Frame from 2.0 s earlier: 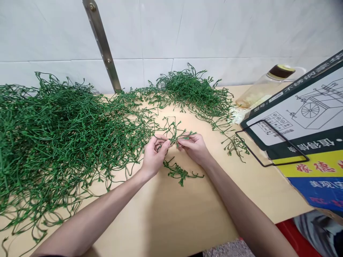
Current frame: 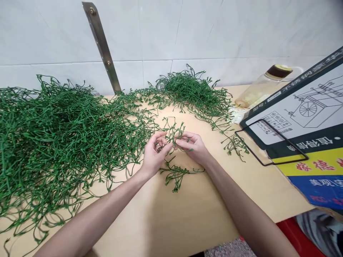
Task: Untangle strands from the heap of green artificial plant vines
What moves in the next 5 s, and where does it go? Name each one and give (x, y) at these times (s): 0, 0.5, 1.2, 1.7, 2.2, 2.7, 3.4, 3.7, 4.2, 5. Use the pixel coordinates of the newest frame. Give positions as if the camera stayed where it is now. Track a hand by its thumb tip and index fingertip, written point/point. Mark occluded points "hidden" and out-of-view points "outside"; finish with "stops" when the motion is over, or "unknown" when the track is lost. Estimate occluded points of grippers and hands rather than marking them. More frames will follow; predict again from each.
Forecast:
left hand: (172, 144)/(168, 135) (171, 144)/(169, 142) (174, 144)/(171, 148) (175, 151)/(172, 148) (176, 143)/(170, 143) (172, 141)/(167, 142) (174, 142)/(170, 139) (172, 143)/(171, 144) (173, 141)/(168, 142) (179, 148)/(172, 148)

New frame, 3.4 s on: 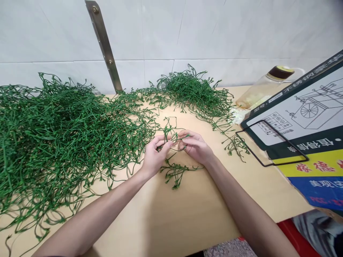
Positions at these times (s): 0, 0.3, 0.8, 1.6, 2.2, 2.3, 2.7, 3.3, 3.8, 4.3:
left hand: (175, 142)/(172, 138) (173, 143)/(172, 144) (174, 141)/(169, 141) (180, 148)/(173, 148) (176, 144)/(172, 143) (176, 144)/(174, 142) (174, 142)/(173, 139) (176, 146)/(170, 144) (177, 146)/(170, 141) (175, 144)/(172, 143)
right hand: (183, 141)/(180, 136) (178, 144)/(178, 139) (177, 147)/(176, 141) (177, 143)/(178, 143) (177, 145)/(177, 141) (177, 146)/(178, 142) (175, 149)/(178, 143) (181, 136)/(181, 137) (179, 138)/(177, 133) (177, 140)/(178, 142)

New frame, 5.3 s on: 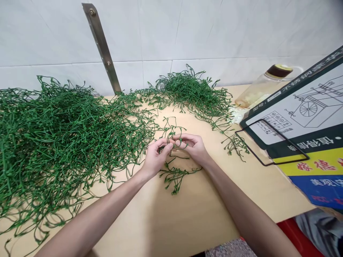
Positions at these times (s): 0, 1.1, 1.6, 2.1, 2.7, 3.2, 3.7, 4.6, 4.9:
left hand: (175, 144)/(175, 145) (178, 148)/(171, 146) (175, 144)/(174, 151) (174, 145)/(173, 146) (177, 146)/(175, 154) (178, 148)/(172, 148) (177, 146)/(169, 148) (178, 150)/(166, 153) (175, 148)/(163, 156)
right hand: (177, 143)/(175, 141) (177, 143)/(180, 142) (177, 145)/(179, 141) (178, 141)/(180, 141) (178, 147)/(180, 145) (177, 144)/(182, 148) (177, 147)/(180, 144) (177, 141)/(183, 140) (177, 140)/(183, 137)

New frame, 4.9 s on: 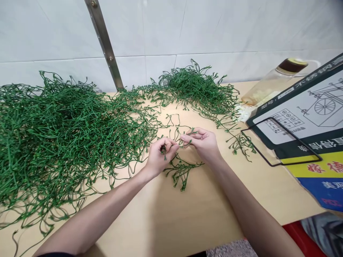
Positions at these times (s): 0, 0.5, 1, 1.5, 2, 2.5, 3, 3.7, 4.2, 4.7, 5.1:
left hand: (178, 146)/(166, 154) (177, 141)/(166, 135) (172, 139)/(174, 138) (174, 140)/(169, 135) (176, 145)/(175, 145) (180, 147)/(175, 146) (178, 143)/(173, 139) (184, 147)/(178, 145) (182, 144)/(178, 144) (184, 153)/(177, 150) (183, 143)/(171, 151)
right hand: (180, 137)/(186, 135) (187, 128)/(187, 133) (181, 150)/(182, 143) (181, 145)/(183, 134) (182, 140)/(185, 133) (181, 142)/(188, 135) (182, 144)/(184, 130) (182, 145)/(182, 139) (184, 141)/(186, 139) (180, 140)/(187, 140) (179, 142)/(187, 143)

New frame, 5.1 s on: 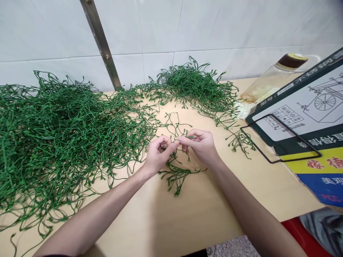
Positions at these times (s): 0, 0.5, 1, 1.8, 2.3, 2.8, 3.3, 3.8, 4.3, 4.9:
left hand: (181, 142)/(170, 150) (180, 146)/(168, 151) (182, 147)/(169, 143) (183, 147)/(172, 147) (175, 140)/(165, 140) (177, 145)/(174, 140) (177, 140)/(172, 140) (179, 142)/(179, 148) (182, 146)/(179, 144) (180, 142)/(175, 150)
right hand: (177, 141)/(186, 141) (176, 139)/(183, 140) (178, 147)/(177, 140) (179, 134)/(186, 143) (179, 134)/(179, 135) (180, 134)/(182, 137) (177, 146)/(177, 135) (180, 144)/(180, 137) (179, 138)/(184, 138) (177, 141)/(184, 139)

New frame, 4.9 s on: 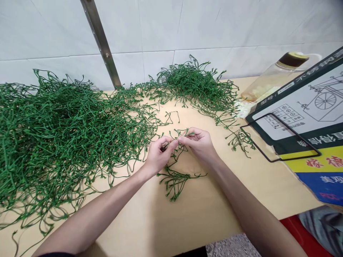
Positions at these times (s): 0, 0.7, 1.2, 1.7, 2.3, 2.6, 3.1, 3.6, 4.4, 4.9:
small tangled bunch of green artificial vines: (174, 162) (174, 162) (174, 162) (177, 155) (175, 150) (177, 152) (173, 150) (178, 148) (179, 138) (174, 139)
left hand: (180, 141)/(175, 149) (181, 143)/(179, 145) (182, 144)/(178, 148) (157, 130)/(157, 132) (159, 136)/(155, 132) (161, 135)/(158, 132) (157, 137)/(160, 126) (171, 142)/(173, 133) (175, 145)/(176, 138) (178, 138)/(170, 137)
right hand: (177, 140)/(184, 138) (180, 137)/(185, 135) (181, 136)/(184, 135) (176, 141)/(181, 144) (188, 134)/(191, 131) (184, 131)/(184, 128) (179, 172)/(168, 157) (178, 148)/(178, 145) (185, 130)/(188, 131) (178, 144)/(180, 129)

